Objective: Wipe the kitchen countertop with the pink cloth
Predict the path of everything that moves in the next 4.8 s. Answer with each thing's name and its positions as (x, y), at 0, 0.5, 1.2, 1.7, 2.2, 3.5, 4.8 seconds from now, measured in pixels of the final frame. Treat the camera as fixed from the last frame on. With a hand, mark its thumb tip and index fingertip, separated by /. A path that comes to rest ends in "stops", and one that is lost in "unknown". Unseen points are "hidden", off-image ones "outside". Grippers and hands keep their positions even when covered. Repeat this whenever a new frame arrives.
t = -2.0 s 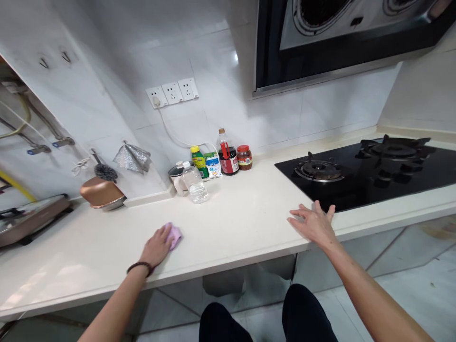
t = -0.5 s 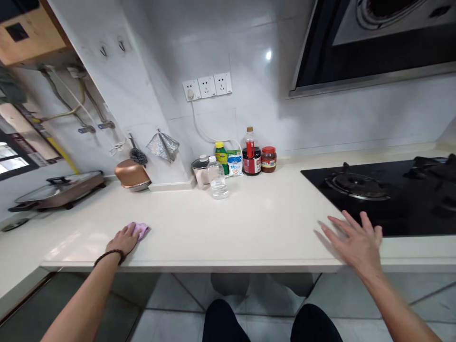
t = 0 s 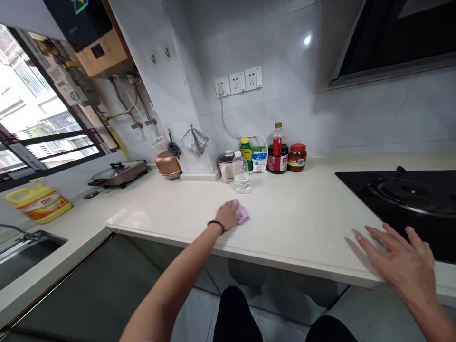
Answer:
pink cloth: (241, 214) (311, 250) (190, 237) (347, 258) (348, 254) (444, 272) (396, 273)
left hand: (240, 214)/(239, 204) (313, 257)/(318, 241) (194, 236)/(199, 223) (348, 265)/(352, 247) (341, 227)/(333, 208) (239, 205)/(235, 198) (238, 206)/(236, 199)
right hand: (361, 240)/(366, 228) (363, 238)/(368, 231) (440, 256)/(423, 229) (432, 255)/(420, 229) (345, 248)/(346, 230) (434, 276)/(427, 267) (397, 279)/(393, 274)

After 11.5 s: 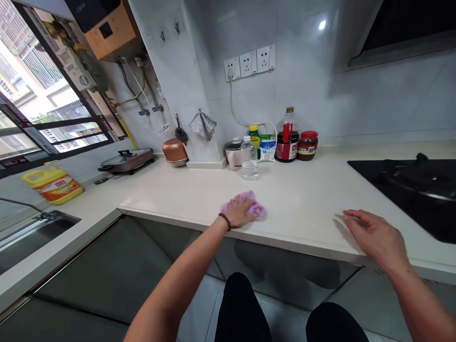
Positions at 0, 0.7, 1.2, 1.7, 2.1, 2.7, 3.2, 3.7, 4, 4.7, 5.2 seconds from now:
pink cloth: (246, 206) (213, 202) (195, 200) (275, 209) (285, 198) (214, 192) (200, 194) (208, 202) stops
clear plastic water bottle: (249, 159) (249, 159) (249, 159) (249, 159) (249, 159) (249, 159) (249, 159) (249, 159) (249, 159) (248, 161) (281, 164)
right hand: (346, 219)/(345, 215) (352, 216)/(347, 215) (353, 215)/(346, 213) (348, 217)/(344, 216) (348, 216)/(346, 215) (347, 218)/(346, 212) (348, 217)/(347, 213) (341, 219)/(346, 208) (282, 186)/(297, 169) (244, 169)/(252, 160) (276, 171)/(286, 156)

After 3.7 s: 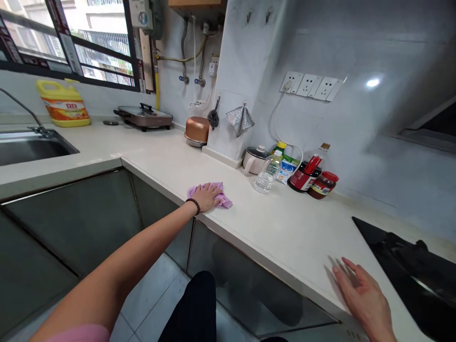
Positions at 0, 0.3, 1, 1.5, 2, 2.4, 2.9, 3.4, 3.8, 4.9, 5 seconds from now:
pink cloth: (214, 195) (212, 196) (213, 196) (213, 196) (213, 196) (213, 195) (213, 195) (213, 195) (213, 194) (297, 212) (287, 202)
clear plastic water bottle: (269, 173) (269, 173) (267, 174) (297, 193) (270, 188) (295, 203) (365, 234) (375, 239) (384, 244) stops
left hand: (220, 201)/(222, 193) (220, 200)/(221, 195) (221, 200)/(222, 196) (220, 200)/(222, 195) (220, 200)/(222, 195) (220, 200)/(222, 195) (220, 200)/(221, 191) (220, 199)/(218, 188) (219, 198)/(218, 189) (305, 218)/(301, 208) (296, 209)/(291, 200)
right hand: (336, 271)/(342, 262) (293, 214)/(311, 205) (260, 180)/(269, 176) (291, 196)/(304, 187) (271, 197)/(276, 178) (292, 209)/(304, 192) (353, 234)/(383, 231) unknown

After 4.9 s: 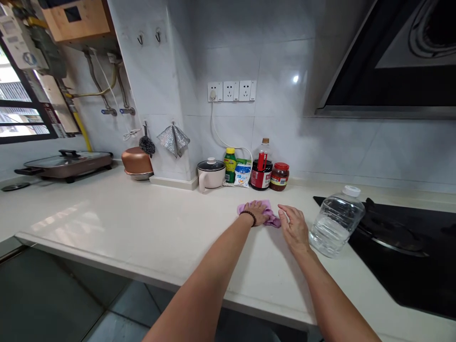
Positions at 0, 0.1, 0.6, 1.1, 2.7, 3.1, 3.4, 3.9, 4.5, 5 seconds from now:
pink cloth: (263, 213) (251, 206) (207, 201) (190, 199) hidden (296, 220) (292, 205) (244, 201) (247, 218) (266, 244)
left hand: (271, 218)/(266, 207) (260, 211)/(256, 202) (212, 204)/(211, 196) (197, 200)/(195, 195) unknown

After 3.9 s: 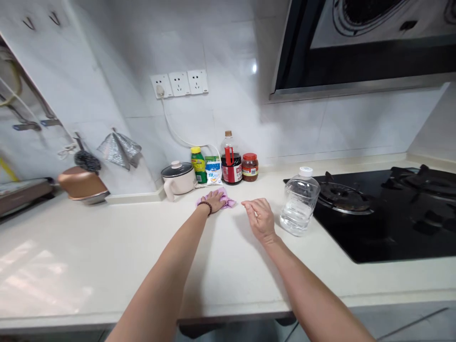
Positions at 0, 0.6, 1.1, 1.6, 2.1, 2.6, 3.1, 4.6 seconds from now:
pink cloth: (219, 199) (222, 216) (242, 240) (132, 226) (145, 215) (112, 230) (68, 250) (24, 280)
left hand: (227, 201)/(224, 193) (229, 222)/(225, 208) (249, 252)/(252, 229) (140, 226)/(141, 217) (149, 214)/(151, 206) unknown
right hand: (248, 205)/(241, 206) (248, 204)/(243, 204) (252, 204)/(248, 204) (251, 205)/(248, 206) (249, 208)/(248, 207) (255, 207)/(255, 205) (249, 207)/(247, 206) unknown

